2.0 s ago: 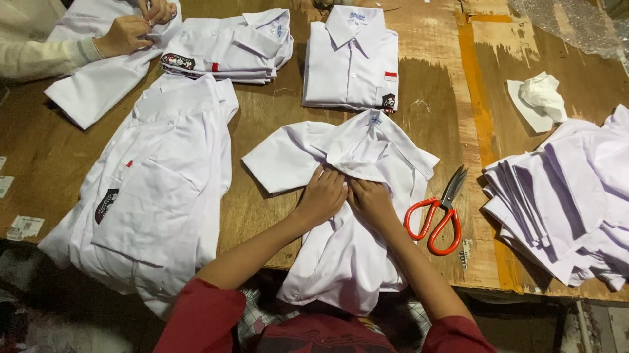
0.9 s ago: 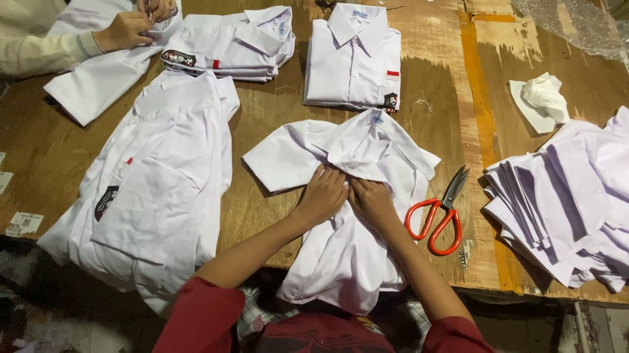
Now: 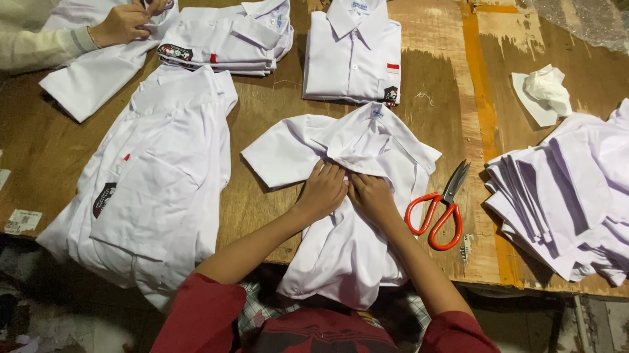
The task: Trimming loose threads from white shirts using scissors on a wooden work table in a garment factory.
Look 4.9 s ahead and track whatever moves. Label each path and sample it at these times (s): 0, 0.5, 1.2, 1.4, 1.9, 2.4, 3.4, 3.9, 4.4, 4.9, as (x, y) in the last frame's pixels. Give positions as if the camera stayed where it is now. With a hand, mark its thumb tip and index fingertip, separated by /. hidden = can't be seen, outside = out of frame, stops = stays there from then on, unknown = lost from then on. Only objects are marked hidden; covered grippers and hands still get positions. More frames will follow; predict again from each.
white short-sleeved shirt: (346, 200) (346, 200) (346, 201) (346, 200) (346, 201) (346, 200) (350, 199) (353, 188) (359, 183) (352, 190)
left hand: (346, 181)/(343, 173) (346, 181)/(342, 174) (346, 181)/(343, 173) (346, 181)/(343, 172) (346, 181)/(343, 173) (347, 182)/(343, 174) (351, 123)/(350, 124) (370, 80)/(379, 93) (399, 141)/(406, 135) (368, 200)/(387, 192)
right hand: (350, 184)/(350, 178) (351, 185)/(350, 179) (350, 185)/(350, 178) (351, 186)/(351, 179) (350, 186)/(350, 179) (350, 186)/(350, 179) (374, 163)/(366, 165) (366, 208)/(375, 230) (394, 211)/(386, 235) (378, 226)/(375, 224)

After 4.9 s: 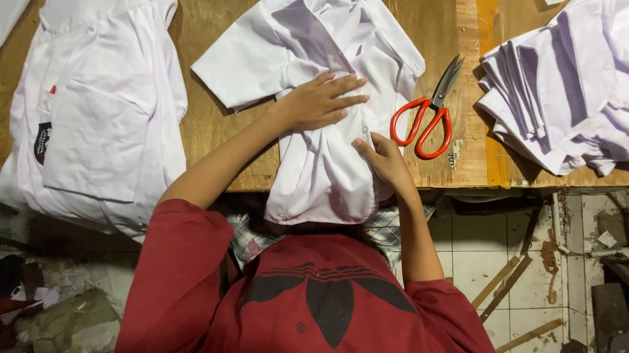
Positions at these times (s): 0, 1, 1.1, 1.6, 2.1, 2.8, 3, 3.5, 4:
white short-sleeved shirt: (329, 103) (336, 104) (337, 102) (339, 96) stops
red-handled scissors: (430, 111) (430, 111) (430, 111) (430, 111) (430, 111) (430, 111) (430, 111) (433, 112) (456, 114)
left hand: (347, 111)/(368, 99) (341, 77)/(360, 60) (340, 72)/(359, 56) (317, 121)/(331, 102) (313, 103)/(329, 85) (325, 145)/(321, 144) (331, 152)/(325, 149) (381, 158)/(386, 149) (381, 119)/(397, 105)
right hand: (361, 141)/(358, 140) (386, 101)/(388, 98) (384, 102)/(394, 89) (311, 164)/(321, 156) (339, 138)/(338, 141) (340, 130)/(340, 133) (383, 119)/(386, 121) (409, 125)/(438, 127) (439, 132)/(461, 126)

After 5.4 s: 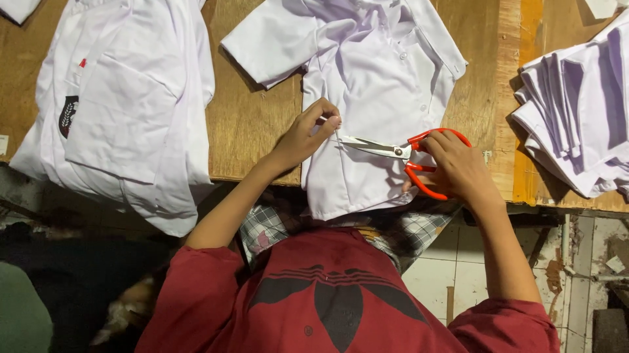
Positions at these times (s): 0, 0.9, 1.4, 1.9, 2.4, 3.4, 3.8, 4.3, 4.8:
white short-sleeved shirt: (368, 90) (368, 92) (367, 91) (367, 85) (369, 92) (362, 92) (360, 95) (360, 98) (361, 105)
red-handled scissors: (408, 154) (401, 152) (403, 148) (434, 140) (463, 141) (478, 134) stops
left hand: (338, 119)/(339, 119) (344, 126)/(344, 127) (332, 115)/(331, 118) (265, 103)/(260, 115) (378, 163)/(381, 154) (405, 171)/(427, 152) (359, 90)/(358, 85) outside (400, 20)/(386, 18)
right hand: (406, 176)/(422, 151) (410, 172)/(415, 149) (411, 168)/(420, 147) (422, 151)/(439, 139) (446, 148)/(469, 140) (466, 145)/(493, 138) (417, 109)/(425, 100) (412, 131)/(408, 149) (369, 196)/(360, 189)

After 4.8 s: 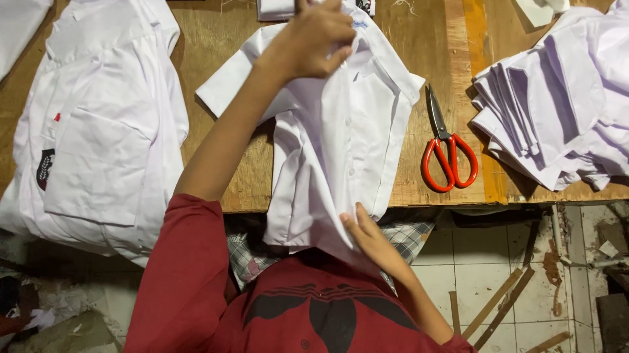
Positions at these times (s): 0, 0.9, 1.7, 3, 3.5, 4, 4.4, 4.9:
left hand: (349, 51)/(337, 50) (344, 130)/(338, 121) (339, 126)/(335, 122) (344, 135)/(340, 125) (344, 134)/(340, 125) (346, 130)/(342, 121) (357, 129)/(348, 125) (415, 162)/(426, 140)
right hand: (343, 215)/(337, 207) (339, 144)/(342, 130) (349, 126)/(348, 129) (362, 128)/(356, 126) (349, 131)/(346, 126) (356, 124)/(352, 123) (375, 135)/(375, 130) (438, 158)/(465, 145)

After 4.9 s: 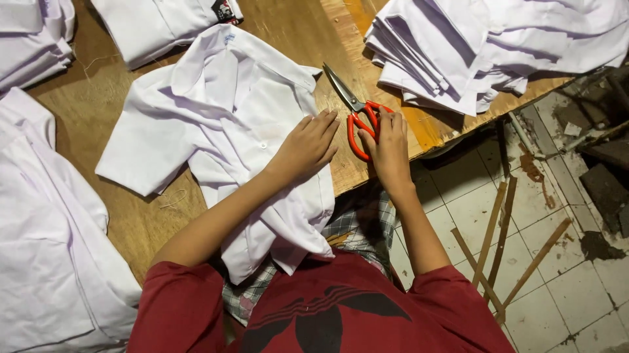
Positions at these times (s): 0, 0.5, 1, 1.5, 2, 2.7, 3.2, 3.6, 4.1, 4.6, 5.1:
white short-sleeved shirt: (246, 142) (239, 146) (242, 148) (246, 147) (244, 148) (246, 147) (245, 149) (243, 149) (240, 148) (161, 183) (211, 168)
red-handled scissors: (360, 111) (361, 111) (338, 131) (337, 140) (333, 143) (329, 137) (328, 136) (338, 133) (363, 128) (333, 124) (332, 130)
left hand: (338, 146)/(340, 121) (251, 138)/(251, 136) (261, 153)/(253, 149) (259, 147)/(249, 145) (256, 146)/(248, 145) (260, 145)/(251, 143) (256, 142)/(248, 142) (270, 150)/(264, 150) (312, 158)/(306, 154) outside/(285, 344) (194, 137)/(198, 137)
right hand: (360, 132)/(379, 109) (359, 132)/(372, 112) (348, 157)/(347, 126) (353, 159)/(343, 131) (347, 162)/(342, 133) (347, 154)/(340, 129) (347, 152)/(341, 130) (340, 151)/(348, 132) (356, 142)/(374, 132) (329, 137)/(343, 121) (251, 120)/(247, 118)

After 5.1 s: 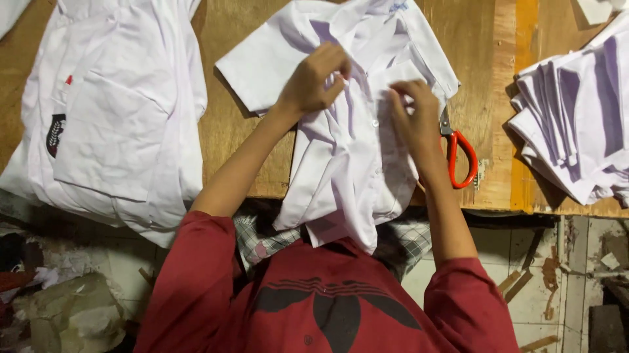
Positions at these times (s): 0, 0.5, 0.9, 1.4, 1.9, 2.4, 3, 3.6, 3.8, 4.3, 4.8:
white short-sleeved shirt: (354, 116) (342, 116) (339, 117) (346, 121) (350, 120) (347, 121) (346, 121) (347, 121) (348, 122) (351, 120) (354, 119)
left hand: (335, 79)/(341, 80) (317, 49)/(326, 31) (335, 48)/(346, 37) (355, 30)/(358, 26) (355, 45)/(356, 35) (352, 48)/(352, 36) (351, 51)/(351, 40) (351, 50)/(350, 40) (350, 48)/(349, 39) (354, 51)/(354, 48) (368, 68)/(370, 60)
right hand: (390, 92)/(388, 88) (339, 54)/(335, 44) (348, 72)/(337, 68) (363, 76)/(362, 80) (356, 68)/(354, 46) (348, 74)/(349, 55) (354, 64)/(355, 56) (342, 74)/(361, 57) (356, 61)/(362, 63) (369, 58)/(377, 58) (381, 67)/(386, 69)

